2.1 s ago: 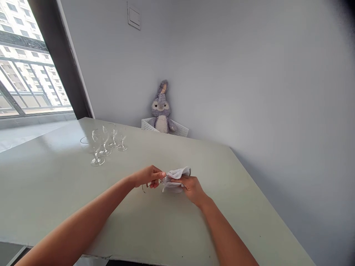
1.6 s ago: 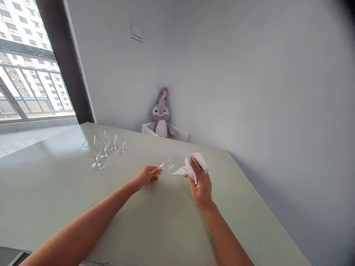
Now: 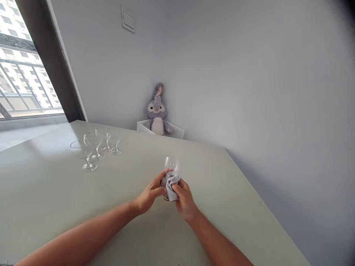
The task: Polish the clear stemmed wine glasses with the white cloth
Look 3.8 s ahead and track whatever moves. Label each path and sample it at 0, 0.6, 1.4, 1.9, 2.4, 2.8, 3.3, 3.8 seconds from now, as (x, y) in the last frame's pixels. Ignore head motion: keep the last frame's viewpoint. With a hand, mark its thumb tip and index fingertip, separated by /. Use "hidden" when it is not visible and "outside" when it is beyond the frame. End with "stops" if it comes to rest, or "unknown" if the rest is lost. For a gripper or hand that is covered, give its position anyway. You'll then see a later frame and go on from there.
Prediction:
white cloth: (171, 186) (172, 177) (151, 200) (151, 200) (151, 200) (146, 193) (157, 186) (165, 181)
clear stemmed wine glass: (171, 171) (158, 178) (142, 161) (198, 156) (210, 155) stops
clear stemmed wine glass: (115, 146) (115, 146) (115, 146) (115, 146) (116, 144) (116, 144) (128, 146) (153, 162)
left hand: (168, 187)/(171, 169) (164, 173)/(162, 171) (152, 166)/(146, 156) (152, 167)/(147, 159) unknown
right hand: (172, 183)/(169, 181) (172, 189)/(166, 181) (155, 171)/(155, 169) (195, 158)/(194, 159) (205, 162)/(207, 161) (139, 209)/(146, 202) (164, 172)/(163, 177) (173, 166)/(167, 165)

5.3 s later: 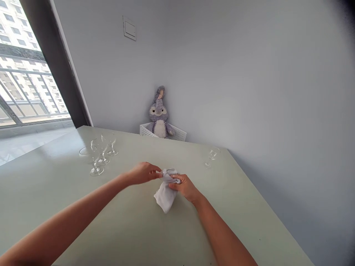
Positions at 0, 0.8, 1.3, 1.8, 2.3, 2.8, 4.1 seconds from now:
white cloth: (166, 192) (183, 166) (170, 171) (170, 174) (173, 172) (164, 191) (153, 203)
clear stemmed wine glass: (167, 175) (162, 168) (164, 175) (167, 171) (170, 167) (159, 173) (150, 165)
left hand: (161, 177)/(161, 175) (161, 172)/(156, 180) (160, 181)/(155, 186) (163, 177)/(164, 168) (168, 185)/(172, 181) (162, 173)/(163, 170) (151, 162)/(145, 153)
right hand: (170, 184)/(166, 180) (185, 170)/(180, 163) (166, 181)/(161, 174) (182, 169)/(171, 167) (170, 177)/(171, 171) (165, 179)/(163, 180) (157, 188)/(156, 192)

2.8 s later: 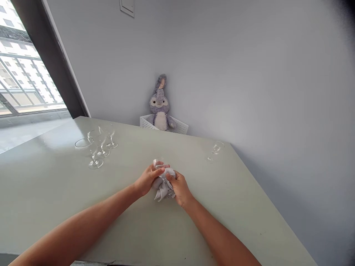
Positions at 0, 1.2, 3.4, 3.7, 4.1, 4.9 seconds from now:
white cloth: (166, 186) (154, 198) (157, 202) (156, 202) (157, 203) (169, 197)
clear stemmed wine glass: (160, 168) (151, 160) (207, 152) stops
clear stemmed wine glass: (91, 153) (91, 153) (91, 153) (91, 153) (91, 156) (164, 168)
left hand: (164, 169)/(165, 164) (152, 157)/(145, 147) (109, 157)/(101, 155) (91, 159)/(75, 159) (103, 158)/(98, 156) (165, 171)/(164, 162)
right hand: (166, 174)/(164, 175) (159, 183)/(157, 187) (182, 172)/(181, 174) (162, 184)/(168, 188) (167, 180)/(172, 181) (186, 175)/(176, 175)

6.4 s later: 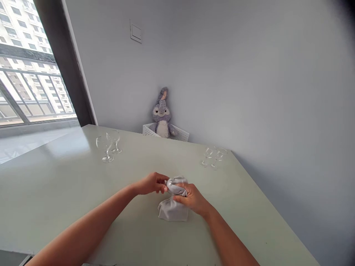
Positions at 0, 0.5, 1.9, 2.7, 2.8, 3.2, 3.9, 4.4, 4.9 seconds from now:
white cloth: (175, 202) (177, 199) (176, 182) (177, 199) (174, 204) (176, 183) (176, 179) (165, 202) (175, 193)
clear stemmed wine glass: (174, 185) (175, 183) (176, 177) (175, 178) (170, 183) (163, 178) (164, 177) (162, 178) (195, 168)
left hand: (169, 190)/(171, 185) (169, 187)/(168, 181) (168, 182)/(173, 171) (171, 178)/(171, 172) (170, 177)/(172, 171) (166, 170)/(163, 170) (171, 186)/(161, 167) (170, 187)/(162, 171) (175, 198)/(179, 181)
right hand: (175, 198)/(171, 192) (175, 192)/(170, 187) (188, 176)/(181, 175) (184, 178)/(173, 185) (180, 181)/(171, 191) (181, 182)/(173, 184) (179, 178)/(177, 173) (176, 185)/(174, 179) (189, 174)/(189, 173)

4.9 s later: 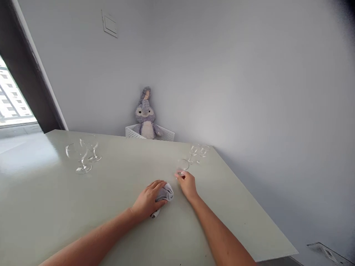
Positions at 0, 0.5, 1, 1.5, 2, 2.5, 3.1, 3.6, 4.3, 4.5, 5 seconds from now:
white cloth: (164, 196) (164, 198) (160, 201) (155, 204) (172, 191) (180, 181) (161, 207) (165, 203) (168, 190) (173, 183) (164, 181)
clear stemmed wine glass: (182, 168) (205, 161) stops
clear stemmed wine glass: (79, 158) (79, 158) (79, 158) (79, 158) (117, 165) (151, 171) (161, 185) (162, 189) (161, 187) (160, 186) (154, 181)
left hand: (164, 201)/(167, 183) (164, 203)/(169, 188) (155, 182)/(155, 172) (96, 157)/(79, 157) unknown
right hand: (177, 174)/(177, 173) (201, 166)/(201, 167) (202, 167)/(204, 165) (164, 188)/(172, 193) (182, 176)/(178, 174) (188, 171)/(185, 168) (163, 190)/(160, 190) (163, 200)/(163, 202) (173, 191)/(162, 187) (178, 185)/(167, 181) (164, 194)/(161, 179)

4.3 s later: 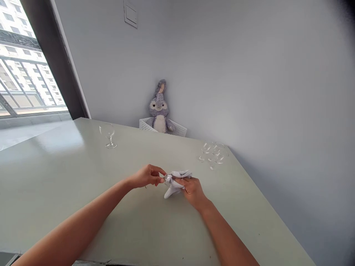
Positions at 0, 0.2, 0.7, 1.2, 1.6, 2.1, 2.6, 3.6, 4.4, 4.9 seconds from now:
white cloth: (176, 183) (182, 177) (173, 173) (184, 183) (169, 196) (182, 207) (166, 196) (176, 181) (154, 213) (154, 213)
clear stemmed wine glass: (169, 179) (168, 177) (163, 173) (179, 184) (182, 170) (170, 174) (160, 169) (162, 180) (163, 176) (203, 159)
left hand: (165, 180)/(166, 177) (165, 178)/(167, 177) (161, 174)/(160, 175) (169, 185)/(172, 181) (171, 180)/(176, 168) (169, 176)/(171, 166) (167, 169)/(164, 166) (171, 187)/(160, 170) (170, 182)/(162, 164) (162, 169)/(159, 162)
right hand: (181, 184)/(170, 179) (186, 179)/(176, 174) (172, 186)/(170, 171) (186, 170)/(179, 175) (181, 176)/(170, 171) (173, 182)/(170, 190) (160, 196)/(162, 183) (179, 175)/(173, 174) (166, 178)/(163, 176) (199, 163)/(197, 167)

